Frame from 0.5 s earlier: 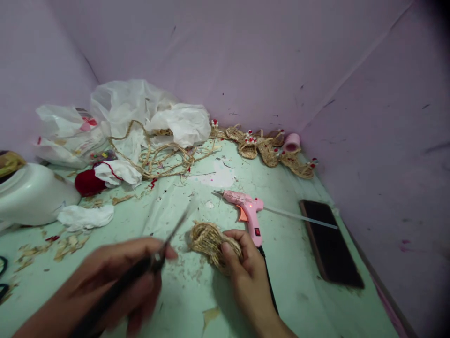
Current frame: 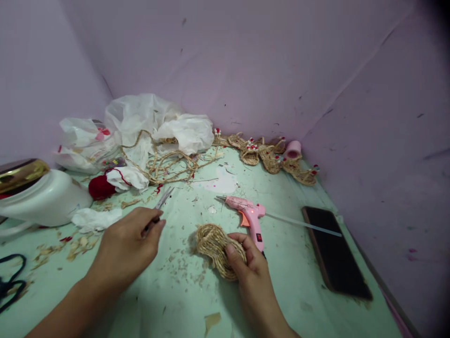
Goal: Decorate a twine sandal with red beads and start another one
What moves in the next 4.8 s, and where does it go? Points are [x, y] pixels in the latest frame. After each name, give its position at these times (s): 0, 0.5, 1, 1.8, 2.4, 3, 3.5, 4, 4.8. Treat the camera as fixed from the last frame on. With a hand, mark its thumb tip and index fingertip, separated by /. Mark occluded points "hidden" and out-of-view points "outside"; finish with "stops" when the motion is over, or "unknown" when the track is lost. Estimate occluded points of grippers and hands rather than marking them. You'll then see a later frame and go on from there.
undecorated twine sandal: [219, 250] [205, 256] [202, 254] [214, 251] [211, 261] [218, 273] [216, 282] [217, 282] [212, 286]
left hand: [167, 224]/[165, 217] [203, 247]/[200, 243] [202, 246]/[200, 236] [206, 268]/[211, 259] [194, 255]/[201, 255] [202, 277]/[213, 275] [199, 277]/[206, 291] [207, 293]/[216, 292] [196, 282]/[200, 299]
right hand: [227, 245]/[227, 241] [211, 276]/[216, 251] [213, 275]/[206, 265] [230, 257]/[225, 255] [220, 271]/[220, 248] [219, 272]/[215, 273] [214, 283]/[212, 287] [222, 283]/[218, 292] [219, 287]/[212, 294]

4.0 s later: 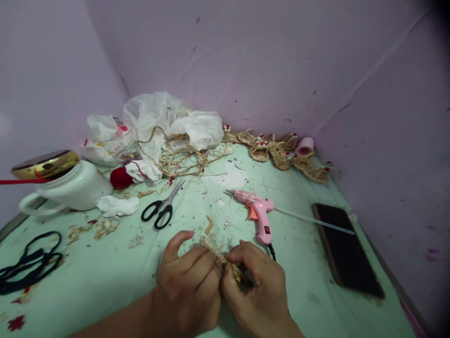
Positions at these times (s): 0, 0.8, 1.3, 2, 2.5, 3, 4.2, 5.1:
undecorated twine sandal: [226, 264] [221, 267] [222, 257] [221, 263] [217, 254] [220, 250] [220, 240] [210, 244]
left hand: [217, 272]/[225, 272] [207, 262]/[211, 275] [175, 215]/[169, 233] [211, 267]/[215, 273] [185, 230]/[186, 238] [164, 229]/[170, 238] [191, 228]/[193, 238] [210, 247]/[207, 247]
right hand: [230, 266]/[227, 273] [228, 268]/[222, 273] [235, 263]/[230, 265] [228, 266]/[222, 271] [232, 265]/[227, 265] [240, 251]/[235, 255] [222, 241]/[217, 249] [220, 251]/[221, 248]

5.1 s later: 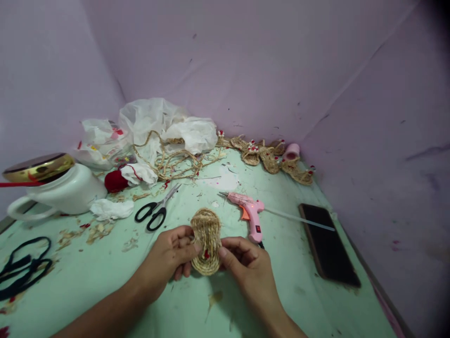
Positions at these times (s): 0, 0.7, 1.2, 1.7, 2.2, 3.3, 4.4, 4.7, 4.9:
undecorated twine sandal: [206, 243] [210, 244] [210, 250] [208, 260] [203, 256] [204, 275] [201, 238] stops
left hand: [206, 246]/[203, 246] [210, 252]/[206, 242] [204, 241]/[201, 250] [211, 252]/[209, 225] [210, 251]/[204, 240] [210, 260]/[210, 252] [181, 172]/[186, 177] [193, 170]/[195, 174] [188, 174]/[188, 180]
right hand: [216, 248]/[216, 247] [218, 245]/[218, 250] [218, 244]/[217, 246] [218, 250]/[214, 251] [219, 263]/[213, 262] [219, 266]/[214, 268] unknown

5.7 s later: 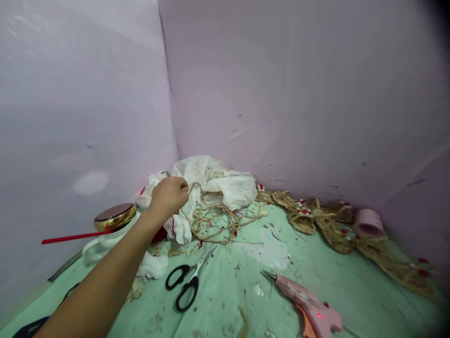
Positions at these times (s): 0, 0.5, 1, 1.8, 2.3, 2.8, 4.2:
long braided twine: [214, 221] [218, 221] [222, 214] [224, 227] [218, 232] [213, 237] [239, 213]
left hand: [189, 191]/[188, 192] [208, 215]/[204, 210] [209, 186]/[209, 189] [214, 243]/[220, 242] unknown
right hand: [290, 301]/[275, 285] [272, 285]/[266, 275] [284, 269]/[275, 264] [288, 295]/[276, 294] unknown

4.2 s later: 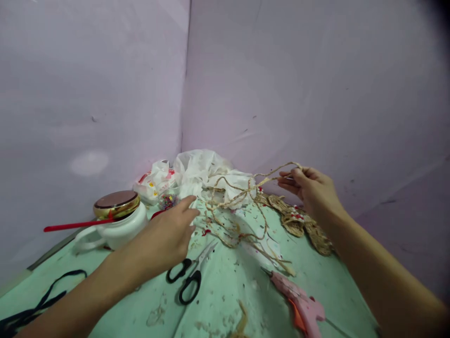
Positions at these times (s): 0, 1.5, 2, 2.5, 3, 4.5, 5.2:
undecorated twine sandal: [236, 335] [236, 335] [236, 335] outside outside outside outside
long braided twine: [243, 211] [245, 239] [243, 251] stops
left hand: [191, 227]/[201, 219] [264, 321]/[269, 335] outside outside outside outside outside
right hand: [290, 169]/[288, 173] outside outside outside outside outside outside

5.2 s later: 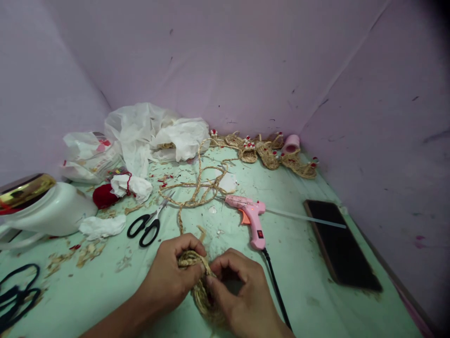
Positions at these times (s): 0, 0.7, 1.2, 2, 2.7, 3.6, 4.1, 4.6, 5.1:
undecorated twine sandal: [202, 286] [207, 301] [204, 308] [190, 331] [196, 319] [206, 266] [202, 274] [199, 274] [199, 281]
left hand: [199, 268]/[201, 261] [203, 274]/[203, 274] [200, 281]/[206, 279] [189, 291]/[201, 283] [201, 283]/[202, 270] [202, 245]/[199, 233] [214, 256]/[212, 259] [212, 257]/[208, 256] [212, 258]/[208, 257]
right hand: [210, 276]/[210, 282] [210, 282]/[208, 281] [217, 287]/[210, 292] [217, 283]/[206, 280] [214, 277]/[201, 277] [221, 244]/[221, 248] [217, 251]/[217, 253] [221, 256]/[215, 262] [220, 262]/[215, 274]

